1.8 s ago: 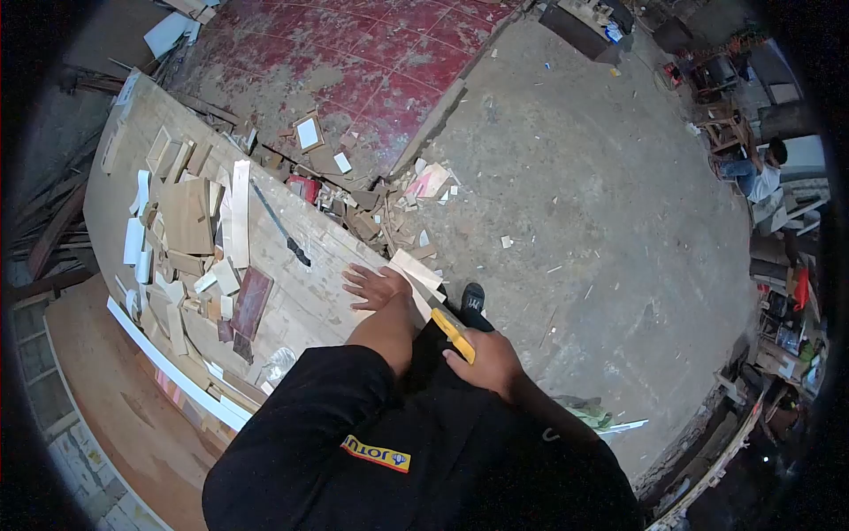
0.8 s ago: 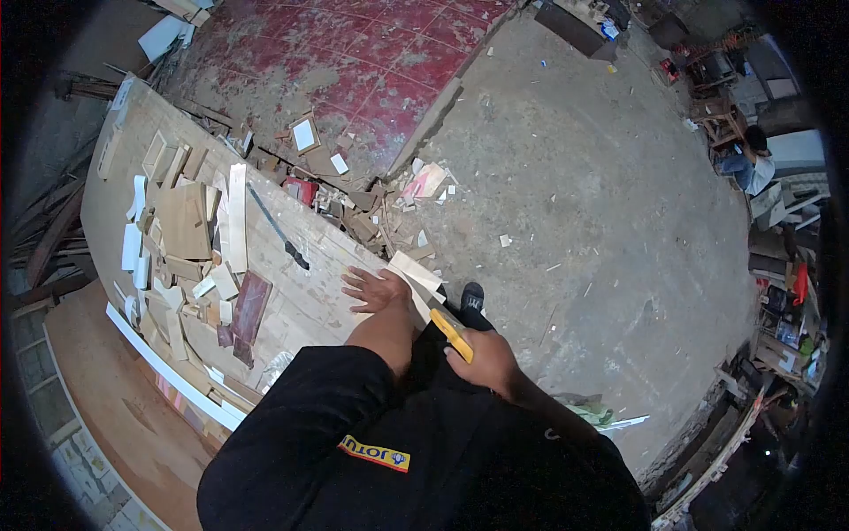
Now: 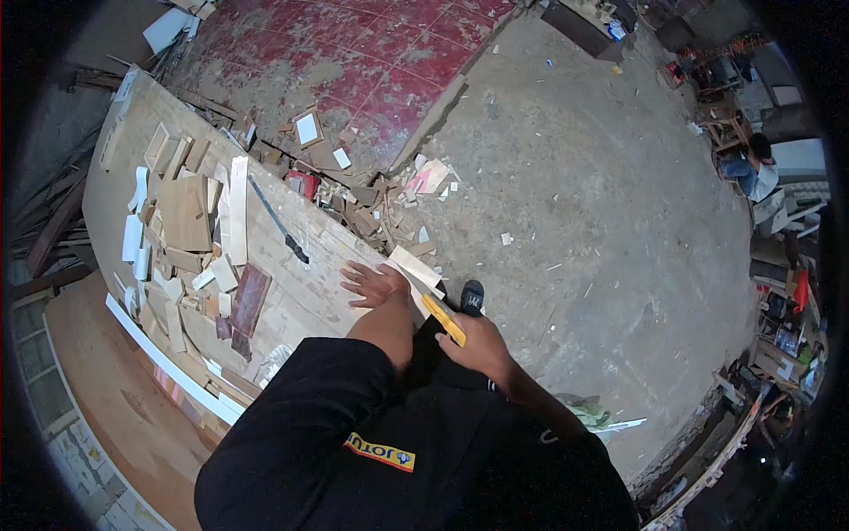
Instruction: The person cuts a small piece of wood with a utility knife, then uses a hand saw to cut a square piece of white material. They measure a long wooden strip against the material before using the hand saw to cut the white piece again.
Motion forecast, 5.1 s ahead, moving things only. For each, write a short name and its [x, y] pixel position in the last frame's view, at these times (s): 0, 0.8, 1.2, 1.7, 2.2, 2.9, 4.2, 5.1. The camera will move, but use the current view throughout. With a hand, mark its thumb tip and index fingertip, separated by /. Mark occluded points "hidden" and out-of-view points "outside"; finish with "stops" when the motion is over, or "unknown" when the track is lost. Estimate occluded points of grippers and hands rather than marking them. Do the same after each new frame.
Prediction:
hand saw with yellow handle: [434, 307] [431, 309] [414, 299] [412, 290] [404, 285] [416, 298] [420, 294] [410, 286]
pale wooden board: [406, 277] [401, 271] [386, 266] [385, 266] [383, 265] [382, 265] hidden hidden
right hand: [441, 335]/[452, 326] [434, 340]/[448, 329] [421, 333]/[436, 320] [421, 320]/[434, 317] [412, 313]/[425, 306] [421, 329]/[435, 326] [429, 332]/[442, 328] [418, 317]/[431, 312]

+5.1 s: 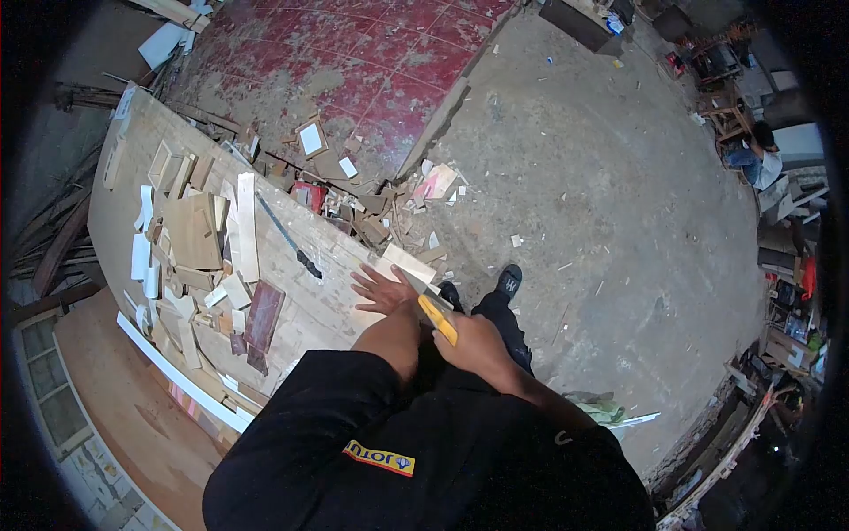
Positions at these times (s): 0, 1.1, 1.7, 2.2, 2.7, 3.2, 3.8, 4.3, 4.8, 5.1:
hand saw with yellow handle: [427, 301] [429, 303] [417, 297] [422, 298] [425, 300] [432, 307] [434, 307] [432, 306] [435, 313] [442, 319]
right hand: [437, 332]/[449, 327] [441, 332]/[450, 325] [430, 324]/[439, 319] [433, 327]/[444, 323] [435, 329]/[446, 324] [443, 336]/[454, 329] [447, 336]/[458, 331] [442, 335]/[453, 325] [441, 343]/[457, 335] [449, 348]/[465, 341]

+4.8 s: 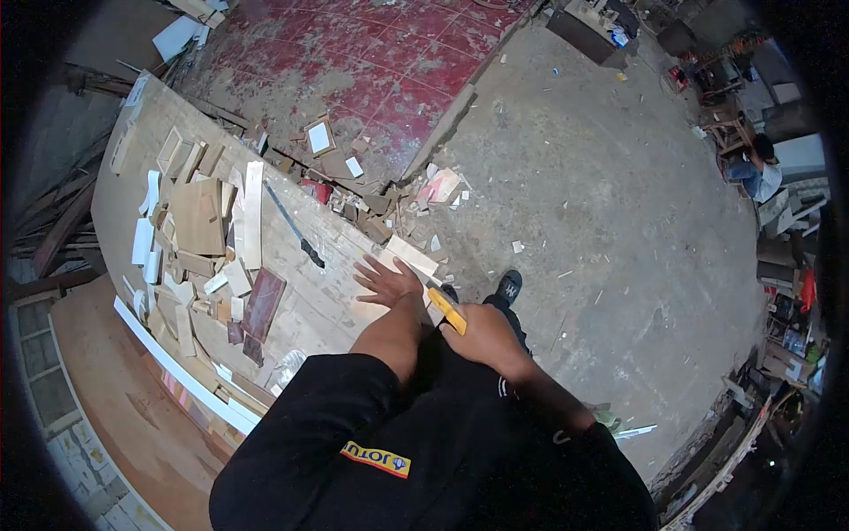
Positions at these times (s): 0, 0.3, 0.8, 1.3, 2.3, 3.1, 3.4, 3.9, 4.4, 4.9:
left hand: [395, 260]/[364, 256] [396, 259]/[366, 255] [399, 256]/[373, 244] [397, 245]/[388, 243] stops
right hand: [444, 326]/[459, 321] [451, 331]/[468, 327] [448, 332]/[464, 325] [447, 333]/[464, 327] [442, 314]/[457, 311] [442, 313]/[454, 310] [445, 318]/[459, 316] [448, 320]/[461, 318] [442, 311]/[453, 307] [439, 310]/[453, 307]

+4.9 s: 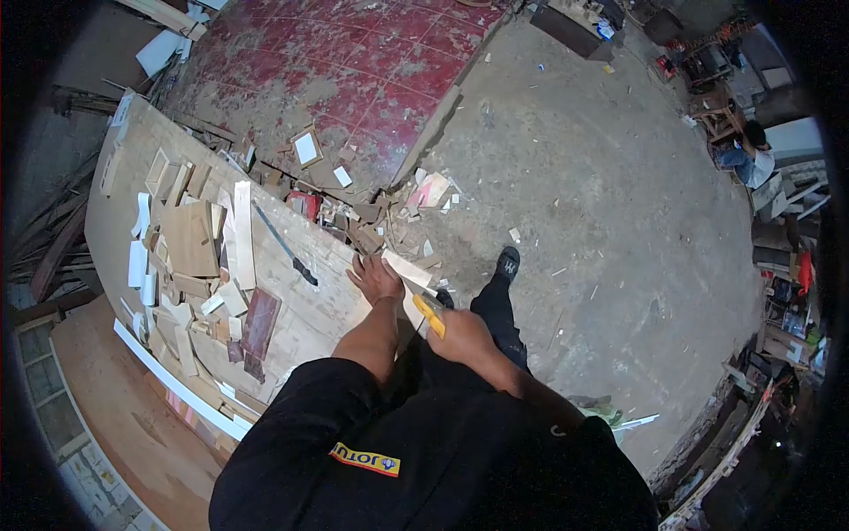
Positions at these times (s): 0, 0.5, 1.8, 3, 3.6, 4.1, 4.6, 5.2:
hand saw with yellow handle: [421, 304] [424, 305] [426, 308] [420, 302] [423, 307] [435, 311] [433, 316] [425, 302]
right hand: [431, 327]/[445, 322] [435, 332]/[447, 327] [436, 335]/[447, 329] [428, 323]/[441, 319] [431, 333]/[444, 330] [449, 336]/[459, 333] [443, 342]/[455, 339] [437, 326]/[447, 323]

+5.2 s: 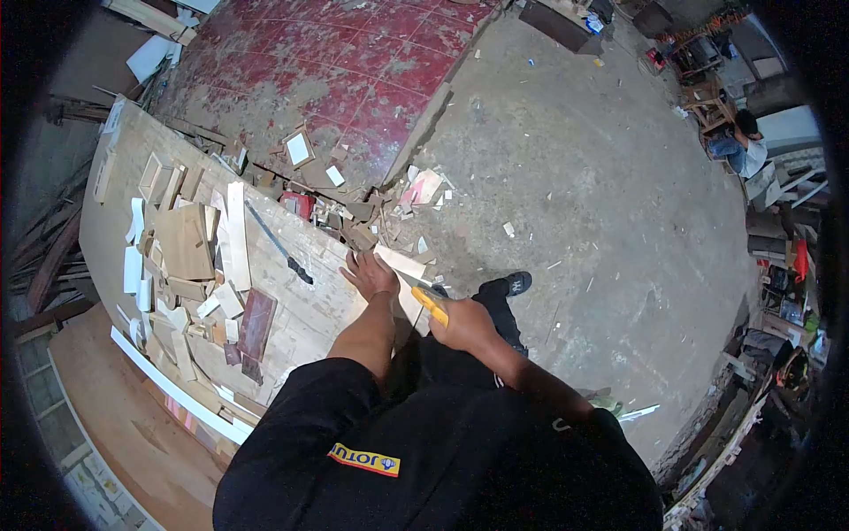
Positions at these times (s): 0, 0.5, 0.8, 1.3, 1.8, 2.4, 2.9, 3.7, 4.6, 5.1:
hand saw with yellow handle: [421, 296] [422, 301] [430, 304] [421, 296] [420, 294] [425, 299] [425, 303] [430, 303] [439, 311] [430, 305]
right hand: [434, 320]/[444, 316] [436, 324]/[445, 320] [441, 330]/[451, 326] [434, 321]/[444, 318] [430, 316]/[443, 311] [435, 326]/[447, 322] [434, 332]/[446, 326] [443, 328]/[454, 323] [449, 336]/[461, 331] [439, 330]/[450, 326]

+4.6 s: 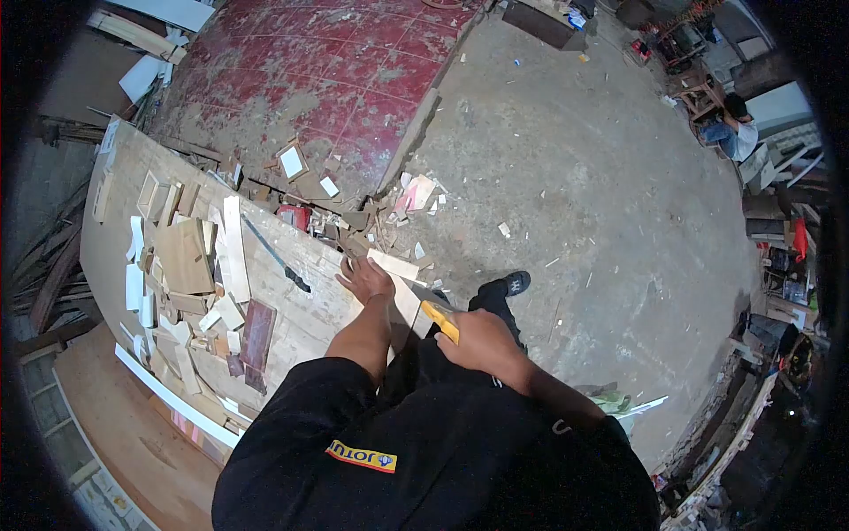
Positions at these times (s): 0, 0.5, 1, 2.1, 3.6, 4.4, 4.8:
right hand: [442, 333]/[455, 328] [433, 328]/[444, 324] [429, 322]/[441, 320] [445, 334]/[455, 325] [439, 328]/[448, 323] [444, 339]/[455, 332] [429, 344]/[449, 338]

